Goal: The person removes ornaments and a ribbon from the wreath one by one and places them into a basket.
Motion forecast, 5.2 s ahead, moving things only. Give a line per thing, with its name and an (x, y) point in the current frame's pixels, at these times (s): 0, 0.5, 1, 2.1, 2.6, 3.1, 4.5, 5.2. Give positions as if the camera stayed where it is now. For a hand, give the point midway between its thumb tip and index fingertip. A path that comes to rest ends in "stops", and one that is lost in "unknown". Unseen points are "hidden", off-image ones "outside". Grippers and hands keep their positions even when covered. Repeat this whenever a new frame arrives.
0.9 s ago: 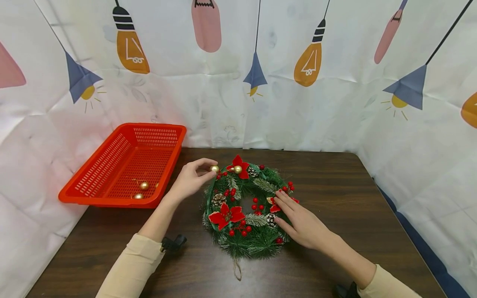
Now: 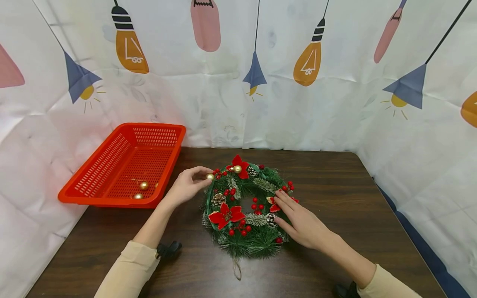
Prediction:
small gold ball ornament: (210, 177) (208, 181) (200, 177) (174, 165) (158, 163) (147, 164) hidden (149, 185)
left hand: (204, 179) (203, 183) (193, 178) (166, 165) (149, 163) (137, 164) (177, 159) (211, 159)

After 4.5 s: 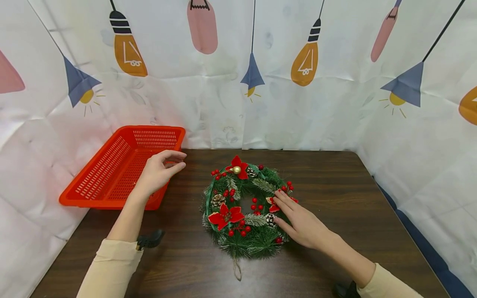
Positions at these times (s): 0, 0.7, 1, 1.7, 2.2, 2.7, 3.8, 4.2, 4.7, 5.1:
small gold ball ornament: (236, 171) (236, 171) (236, 171) (237, 170) (237, 170) (236, 170) (228, 162) (224, 162) (218, 163) (214, 165)
left hand: (176, 161) (210, 160) (222, 163) (232, 168) (232, 170) (231, 172) (223, 163) (218, 163) (212, 164) (207, 166)

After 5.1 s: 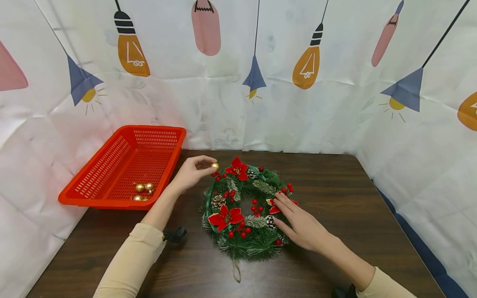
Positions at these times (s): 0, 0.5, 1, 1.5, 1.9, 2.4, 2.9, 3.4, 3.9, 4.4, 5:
small gold ball ornament: (215, 166) (211, 167) (208, 171) (205, 168) (201, 164) (188, 159) (178, 157) (165, 160) (159, 176) (145, 199) (145, 199)
left hand: (208, 166) (205, 168) (201, 171) (199, 169) (195, 164) (181, 159) (170, 157) (157, 160) (147, 162) (157, 165) (175, 168)

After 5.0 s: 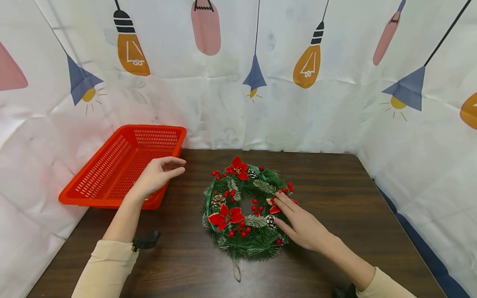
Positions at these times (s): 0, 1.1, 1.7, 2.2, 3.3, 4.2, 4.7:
green ribbon: (210, 189) (210, 189) (211, 188) (210, 187) (207, 184) (198, 176) (189, 169)
left hand: (175, 167) (200, 186) (204, 189) (203, 189) (198, 185) (189, 176) (179, 168)

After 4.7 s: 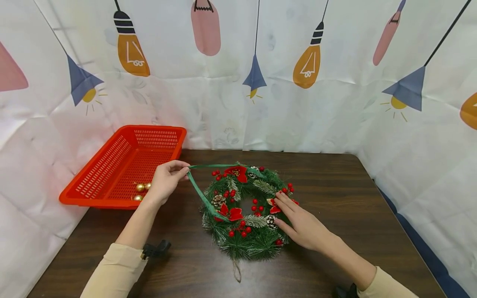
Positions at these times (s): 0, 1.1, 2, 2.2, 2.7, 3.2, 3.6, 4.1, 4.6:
green ribbon: (189, 170) (158, 157) (125, 136) (117, 130) (108, 109) (92, 95) (111, 108) (149, 175) (149, 175)
left hand: (179, 168) (148, 154) (114, 133) (104, 127) (97, 104) (78, 90) (98, 101) (117, 121) (147, 137)

